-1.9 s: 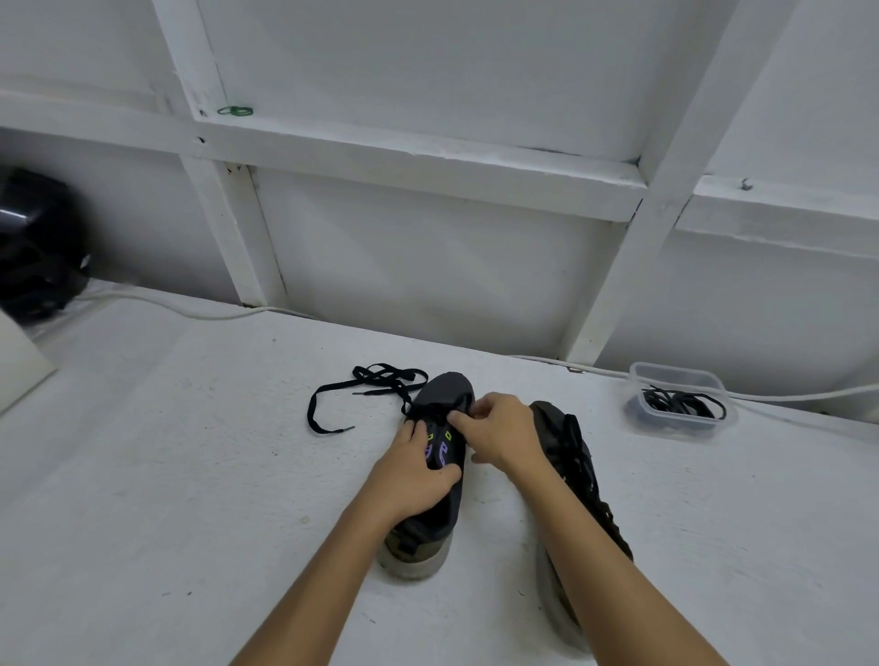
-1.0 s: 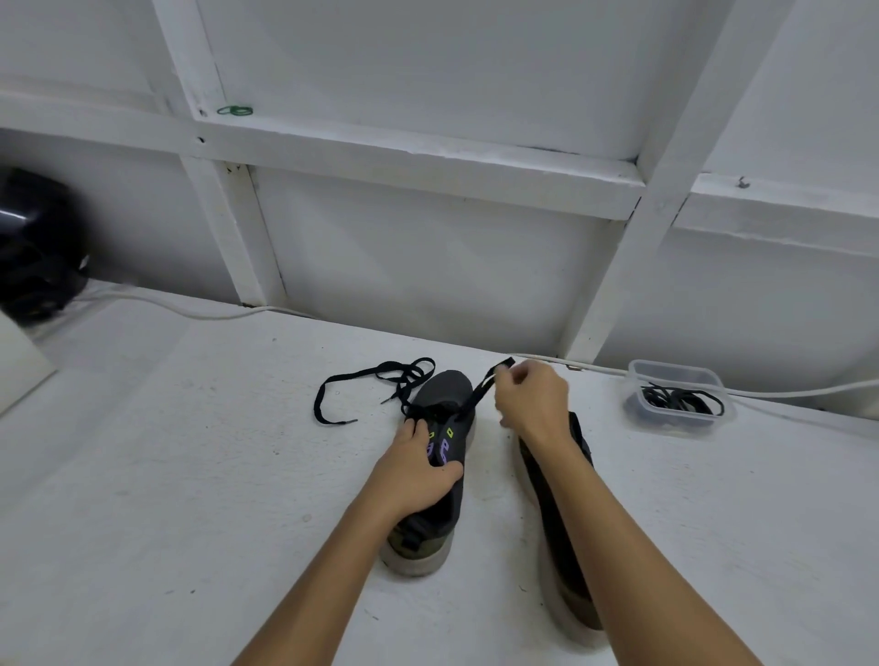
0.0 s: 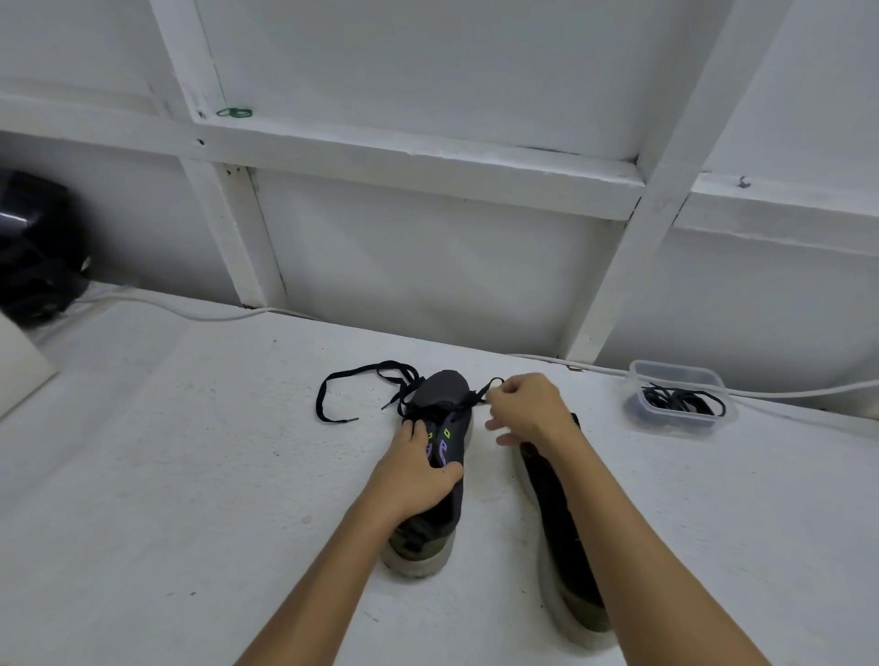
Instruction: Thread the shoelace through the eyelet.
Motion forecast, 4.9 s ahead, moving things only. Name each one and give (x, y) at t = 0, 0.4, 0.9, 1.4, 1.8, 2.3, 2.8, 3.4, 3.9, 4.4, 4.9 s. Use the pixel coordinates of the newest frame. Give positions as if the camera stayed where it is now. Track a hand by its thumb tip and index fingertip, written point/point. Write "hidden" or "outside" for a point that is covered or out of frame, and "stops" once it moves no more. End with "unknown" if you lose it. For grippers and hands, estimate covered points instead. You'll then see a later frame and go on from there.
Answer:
black shoelace: (412, 386) (412, 386) (417, 396) (421, 398) (431, 399) (437, 398) stops
left hand: (459, 460)/(422, 412) (458, 461)/(419, 411) (458, 460)/(418, 412) (459, 460)/(420, 412) (459, 461)/(420, 413) (459, 460)/(419, 412) (444, 425)/(448, 416) (439, 413)/(443, 415) (445, 413)/(449, 418) (444, 414)/(447, 417) (417, 416)/(420, 412)
right hand: (493, 394)/(491, 406) (464, 415)/(462, 426) (521, 358)/(518, 374) (485, 386)/(483, 397) (449, 413)/(464, 428) (454, 403)/(463, 412) (471, 410)/(468, 421) (464, 419)/(457, 418) (470, 415)/(466, 419) (464, 418)/(460, 422) (470, 416)/(476, 416)

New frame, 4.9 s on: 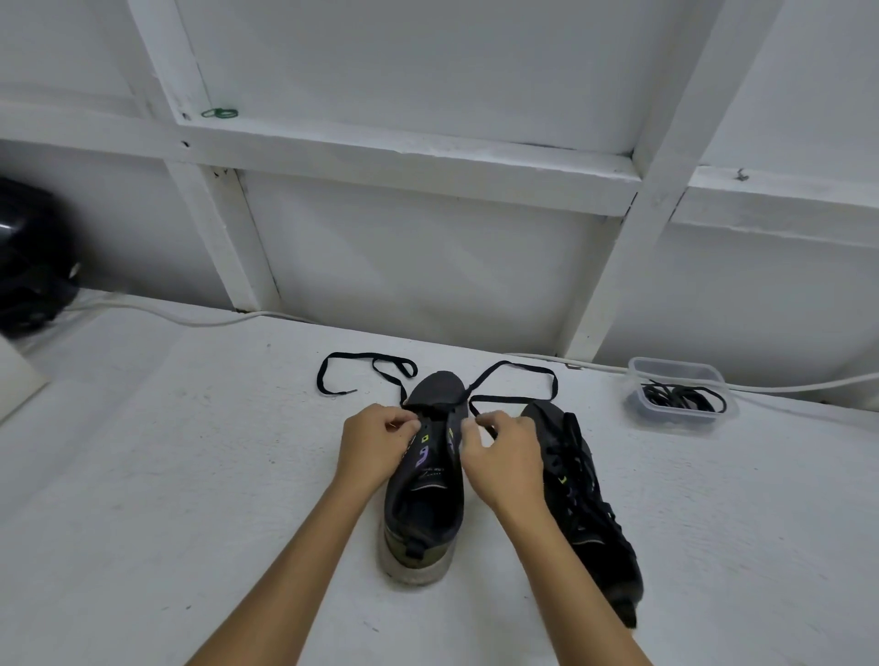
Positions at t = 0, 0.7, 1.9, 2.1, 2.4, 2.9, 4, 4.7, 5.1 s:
black shoelace: (437, 405) (431, 386) (418, 384) (407, 382) (413, 383) (400, 378) (391, 376) (381, 368) (379, 372)
left hand: (414, 420)/(417, 416) (423, 390)/(420, 388) (419, 416)/(415, 404) (383, 378)/(386, 381) (422, 414)/(413, 404) (417, 415)/(409, 413) (410, 412)/(409, 410) (406, 397)/(404, 402) (413, 412)/(410, 417)
right hand: (467, 420)/(473, 420) (419, 462)/(433, 442) (400, 469)/(440, 422) stops

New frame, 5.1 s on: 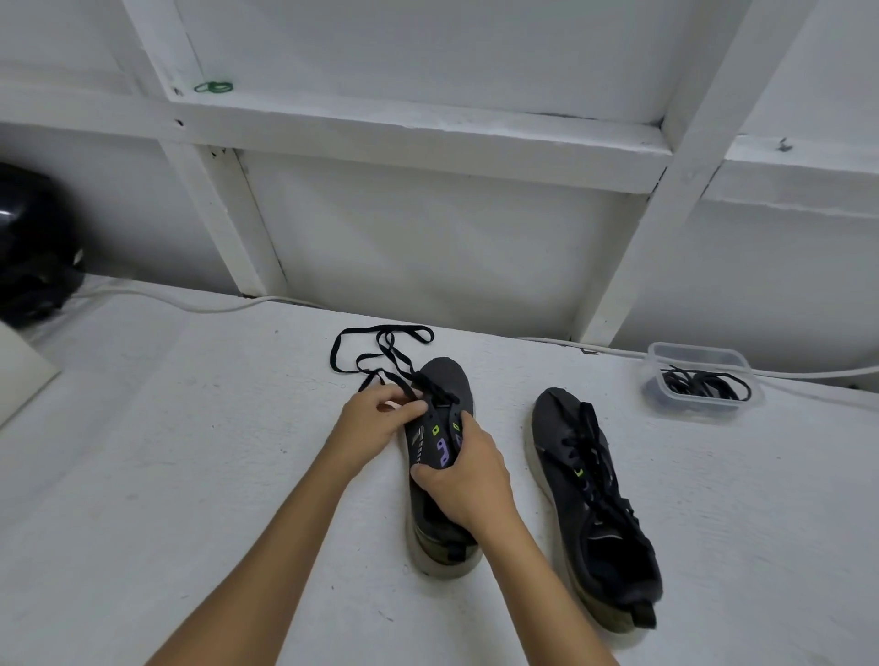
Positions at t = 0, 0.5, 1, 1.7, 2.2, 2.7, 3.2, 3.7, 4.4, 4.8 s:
black shoelace: (389, 361) (388, 360) (386, 357) (392, 354) (408, 350) (423, 356) (436, 364) (443, 360) (475, 359) (470, 357)
left hand: (425, 402)/(421, 407) (407, 392)/(407, 403) (404, 392)/(410, 398) (480, 429)/(442, 415) (467, 440)/(427, 392) (462, 440)/(426, 397) (457, 443)/(427, 402) (461, 440)/(423, 397) stops
right hand: (415, 460)/(450, 416) (448, 403)/(442, 412) (442, 402)/(431, 400) (461, 396)/(459, 393) (468, 387)/(482, 384) (524, 374)/(520, 360) (530, 357)/(525, 360) (504, 367)/(501, 367) (530, 365)/(527, 361) (492, 384)/(491, 387)

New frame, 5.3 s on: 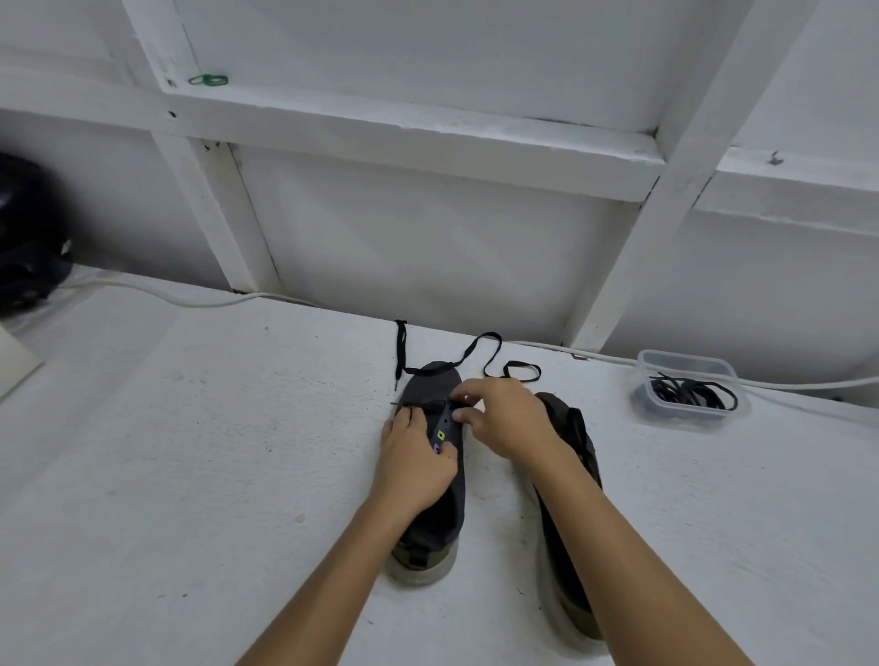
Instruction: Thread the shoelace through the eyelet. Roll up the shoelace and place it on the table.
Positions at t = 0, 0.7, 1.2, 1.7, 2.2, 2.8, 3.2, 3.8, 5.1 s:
black sneaker with purple and yellow marks: (429, 472) (428, 473) (429, 473) (432, 472) (431, 473) (433, 473) (473, 474) stops
black shoelace: (466, 358) (468, 357) (468, 356) (469, 356) (468, 356) (467, 356) (479, 354) (508, 364) (747, 308)
left hand: (444, 442)/(427, 421) (431, 412)/(437, 407) (442, 406)/(446, 410) (450, 401)/(453, 407) (448, 403)/(452, 407) (445, 410)/(444, 407) (473, 393)/(483, 388) (530, 415)/(533, 421) (696, 395)/(688, 427)
right hand: (459, 409)/(450, 398) (471, 410)/(462, 386) (462, 407)/(459, 412) (471, 406)/(467, 410) (466, 408)/(462, 409) (471, 399)/(468, 403) (505, 386)/(497, 380) (545, 378)/(524, 411) (768, 253)/(719, 269)

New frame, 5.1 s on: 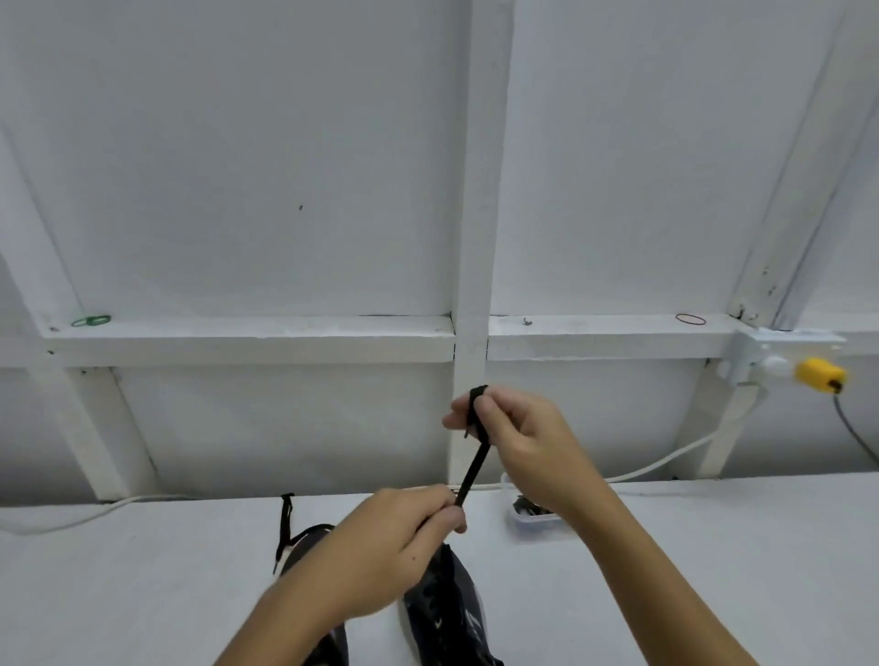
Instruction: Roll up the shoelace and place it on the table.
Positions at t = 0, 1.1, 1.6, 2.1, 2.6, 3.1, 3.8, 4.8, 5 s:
black shoelace: (475, 437) (480, 435) (480, 431) (472, 440) (470, 441) (477, 458) (493, 562) (592, 622) (599, 627)
left hand: (459, 508)/(461, 536) (446, 515)/(445, 543) (474, 532)/(468, 564) (467, 530)/(464, 569) (460, 527)/(457, 562) (452, 523)/(455, 552) (487, 525)/(493, 514) (568, 583)/(591, 576) (581, 595)/(594, 592)
right hand: (478, 399)/(454, 414) (537, 382)/(437, 427) (553, 371)/(430, 423) (542, 376)/(423, 433) (552, 378)/(419, 432) (564, 393)/(428, 447) (488, 497)/(470, 572) (577, 560)/(619, 627) (586, 561)/(625, 633)

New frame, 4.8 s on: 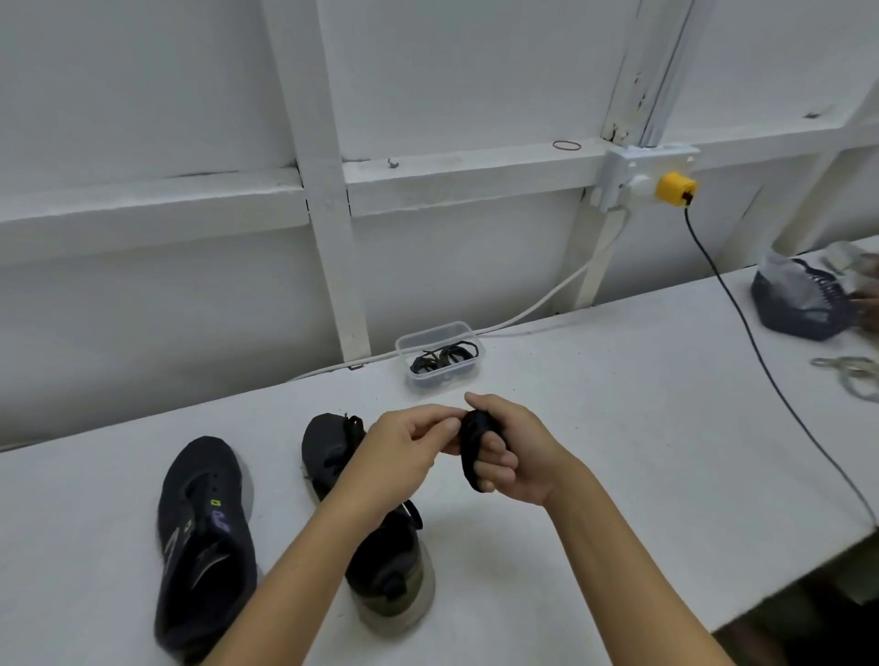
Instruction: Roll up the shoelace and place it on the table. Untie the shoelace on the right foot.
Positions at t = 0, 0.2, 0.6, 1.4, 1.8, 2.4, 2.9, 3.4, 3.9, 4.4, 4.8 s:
black shoelace: (477, 448) (484, 450) (486, 460) (497, 447) (502, 440) (500, 429) stops
black sneaker with yellow mark: (368, 522) (368, 522) (368, 522) (368, 522) (368, 522) (368, 522) (368, 522) (368, 522) (364, 520) (351, 493) (350, 496)
black shoelace: (352, 442) (352, 442) (352, 442) (352, 442) (352, 442) (352, 442) (352, 442) (352, 442) (352, 442) (340, 461) (342, 462)
left hand: (454, 421)/(475, 410) (468, 428)/(479, 422) (472, 437)/(480, 439) (489, 436)/(492, 432) (490, 429)/(496, 425) (491, 417)/(492, 414) (480, 425)/(483, 424) (451, 398)/(454, 392) (327, 523)/(333, 511) (318, 487)/(325, 477) (323, 474)/(325, 480)
right hand: (463, 399)/(500, 445) (472, 398)/(506, 448) (487, 413)/(495, 448) (502, 409)/(496, 438) (506, 402)/(497, 433) (502, 396)/(495, 432) (502, 422)/(502, 422) (481, 409)/(474, 404) (418, 544)/(401, 514) (392, 523)/(392, 484) (336, 591)/(369, 497)

